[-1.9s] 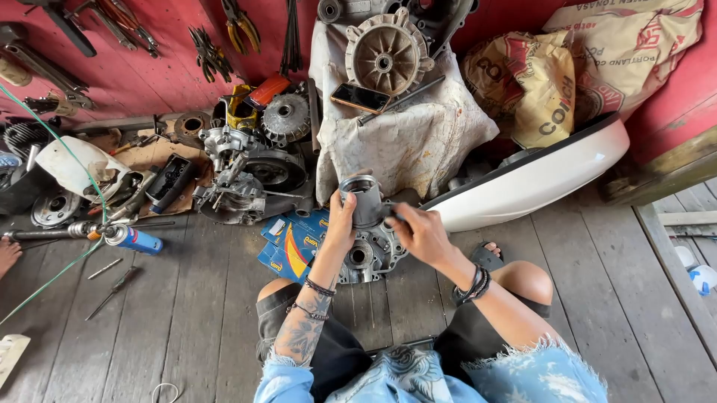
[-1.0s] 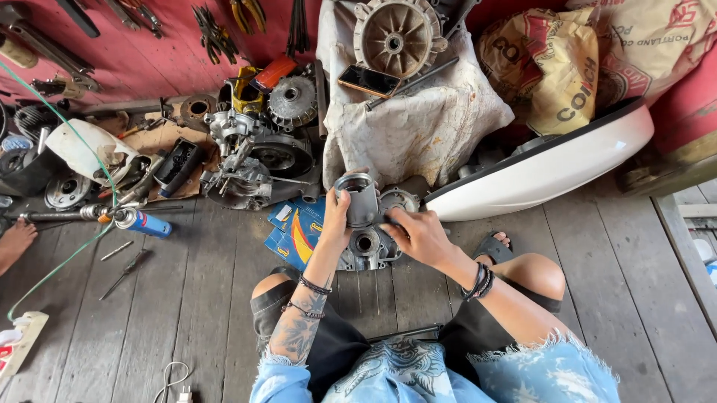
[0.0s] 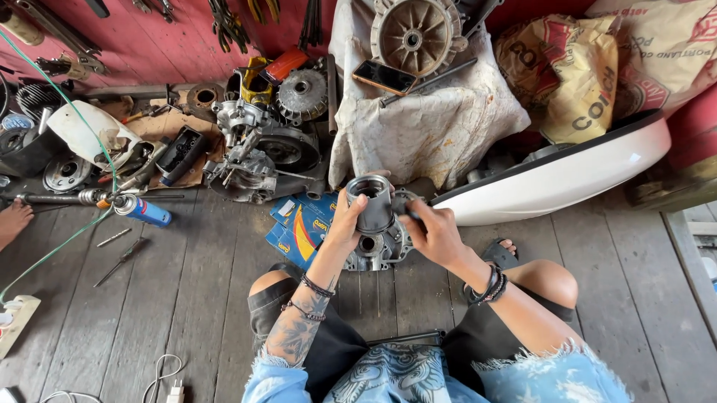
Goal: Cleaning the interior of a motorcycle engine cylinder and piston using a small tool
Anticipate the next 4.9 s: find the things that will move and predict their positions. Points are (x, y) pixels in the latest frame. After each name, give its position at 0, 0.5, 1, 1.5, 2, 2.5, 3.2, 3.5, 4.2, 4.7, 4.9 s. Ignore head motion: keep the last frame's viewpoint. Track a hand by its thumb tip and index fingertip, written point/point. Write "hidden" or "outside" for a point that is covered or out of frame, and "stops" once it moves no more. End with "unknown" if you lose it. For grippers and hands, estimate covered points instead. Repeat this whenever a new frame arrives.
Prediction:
dark slender cleaning tool: (410, 212) (388, 228) (417, 198) (420, 212) (418, 225) (420, 215) (423, 216) (422, 212) (417, 218) (424, 204) (417, 215)
left hand: (376, 186)/(370, 173) (358, 192)/(374, 170) (370, 197)/(383, 176) (360, 192)/(390, 181) (375, 202)/(387, 178) (380, 206)/(390, 177) (375, 202)/(380, 168) (370, 201)/(377, 166) (392, 209)/(382, 166) stops
right hand: (401, 214)/(404, 216) (385, 229)/(388, 226) (410, 201)/(413, 198) (422, 217)/(414, 208) (402, 234)/(413, 230) (411, 218)/(425, 220) (411, 228)/(424, 216) (413, 225)/(427, 211) (402, 230)/(419, 215) (414, 214)/(434, 200) (405, 227)/(423, 212)

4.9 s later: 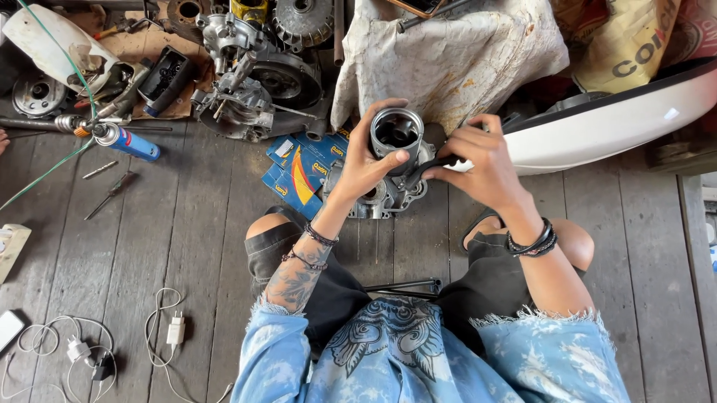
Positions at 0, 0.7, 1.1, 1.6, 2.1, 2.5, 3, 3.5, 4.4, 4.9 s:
dark slender cleaning tool: (437, 162) (446, 150) (448, 152) (457, 141) (443, 156) (445, 150) (441, 152) (441, 157) (444, 160) (449, 154)
left hand: (411, 153)/(402, 97) (406, 146)/(403, 98) (410, 150)/(406, 100) (404, 137)/(407, 99) (410, 138)/(409, 99) (411, 140)/(396, 93) (414, 142)/(390, 100) (419, 149)/(400, 106) (426, 158)/(408, 121) (424, 154)/(407, 125)
right hand: (422, 175)/(444, 159) (432, 164)/(458, 147) (430, 167)/(457, 148) (442, 151)/(469, 138) (422, 166)/(449, 151) (426, 163)/(454, 148) (422, 164)/(450, 150) (422, 169)/(450, 154) (427, 171)/(455, 155) (431, 165)/(461, 149)

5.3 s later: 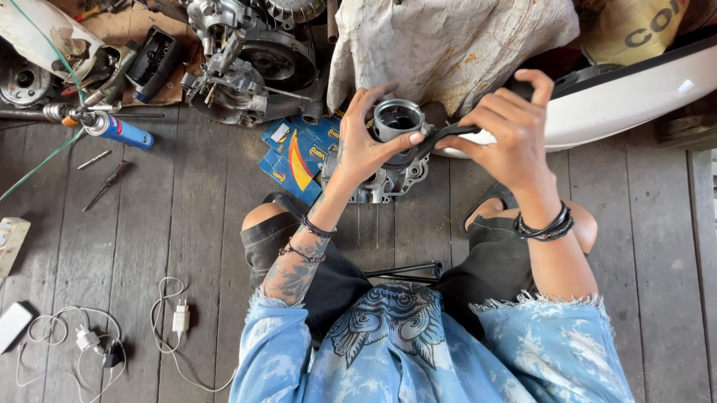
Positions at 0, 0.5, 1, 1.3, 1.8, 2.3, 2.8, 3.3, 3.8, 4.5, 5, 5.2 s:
silver metal piston: (398, 127) (390, 125) (390, 125) (393, 125) (396, 111) (401, 109) (397, 108) (399, 106) (393, 106) (389, 108) (398, 105) (400, 106)
dark slender cleaning tool: (449, 131) (435, 146) (441, 138) (432, 146) (455, 107) (447, 123) (422, 146) (445, 125) (416, 149) (424, 145) (431, 129) (430, 131)
left hand: (421, 134)/(393, 84) (419, 134)/(388, 94) (419, 118)/(387, 86) (410, 114)/(389, 97) (371, 85)/(385, 99) (377, 90)/(408, 102) (371, 98)/(395, 108) (376, 89)/(408, 105) (367, 95)/(392, 107) (363, 89)/(393, 105) (371, 105)/(382, 97) (384, 110)/(384, 94)
right hand: (433, 141)/(465, 126) (412, 158)/(442, 143) (418, 150)/(450, 133) (408, 157)/(439, 141) (453, 114)/(456, 98) (441, 124)/(441, 114) (416, 147)/(418, 144) (436, 128)/(438, 126) (416, 150)/(416, 150) (418, 147)/(420, 144) (435, 132)/(439, 124) (433, 139)/(437, 128)

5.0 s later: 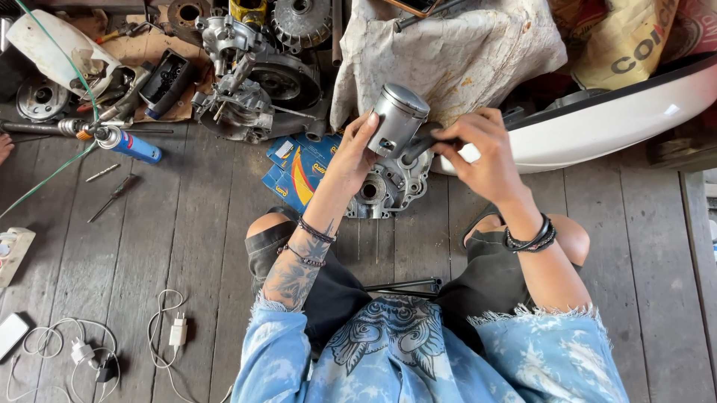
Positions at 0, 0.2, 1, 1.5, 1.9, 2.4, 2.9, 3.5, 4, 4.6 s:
silver metal piston: (398, 121) (400, 121) (399, 122) (403, 122) (402, 122) (395, 120) (393, 120) (392, 122) (390, 128) (377, 140)
dark slender cleaning tool: (429, 142) (427, 144) (422, 153) (440, 134) (430, 143) (431, 139) (413, 155) (427, 146) (439, 145) (419, 160)
left hand: (372, 120)/(383, 114) (385, 124)/(385, 111) (389, 122)/(390, 105) (393, 126)/(392, 95) (404, 134)/(394, 93) (406, 137)/(390, 93) (411, 139)/(383, 95) (402, 136)/(386, 89) (401, 133)/(392, 100) (391, 144)/(391, 108)
right hand: (433, 145)/(436, 138) (431, 153)/(435, 142) (423, 155)/(428, 149) (443, 137)/(448, 129) (430, 147)/(435, 139) (435, 142)/(439, 136) (418, 158)/(421, 155) (432, 150)/(436, 143) (431, 151)/(440, 140) (409, 171)/(423, 152)

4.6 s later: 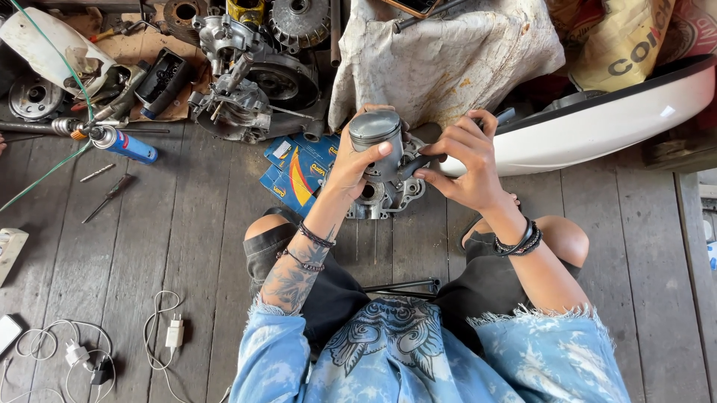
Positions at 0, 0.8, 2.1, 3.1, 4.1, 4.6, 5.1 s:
silver metal piston: (378, 142) (376, 143) (387, 149) (385, 144) (388, 141) (401, 137) (391, 137)
dark slender cleaning tool: (419, 162) (415, 165) (414, 172) (414, 171) (423, 157) (430, 145) (423, 152)
left hand: (391, 147)/(391, 111) (365, 125)/(390, 108) (384, 129)/(400, 115) (389, 129)/(398, 112) (386, 126)/(396, 105) (404, 129)/(400, 96) (408, 139)/(400, 101)
right hand: (409, 173)/(423, 155) (404, 175)/(421, 157) (397, 184)/(414, 166) (400, 183)/(417, 163) (408, 168)/(428, 150) (419, 156)/(438, 138) (413, 161)/(429, 145)

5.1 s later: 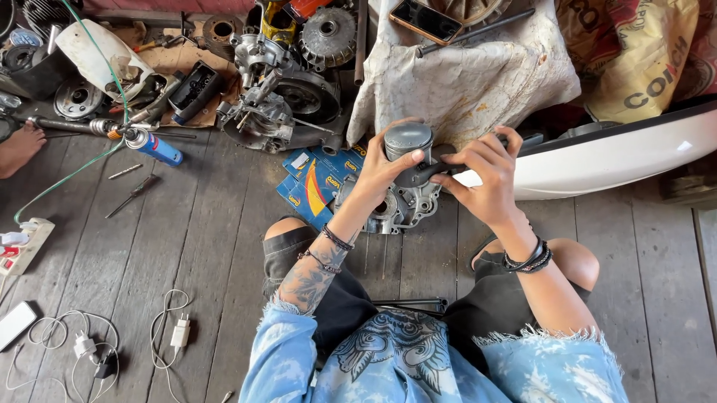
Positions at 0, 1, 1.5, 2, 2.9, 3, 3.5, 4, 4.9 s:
left hand: (425, 155)/(419, 119) (413, 143)/(409, 112) (413, 144)/(408, 110) stops
right hand: (428, 176)/(445, 162) (430, 172)/(450, 157) (428, 176)/(445, 161) (431, 168)/(450, 155) (416, 185)/(436, 170) (434, 169)/(454, 155) (424, 177)/(444, 162) (435, 164)/(456, 153) (428, 177)/(444, 162)

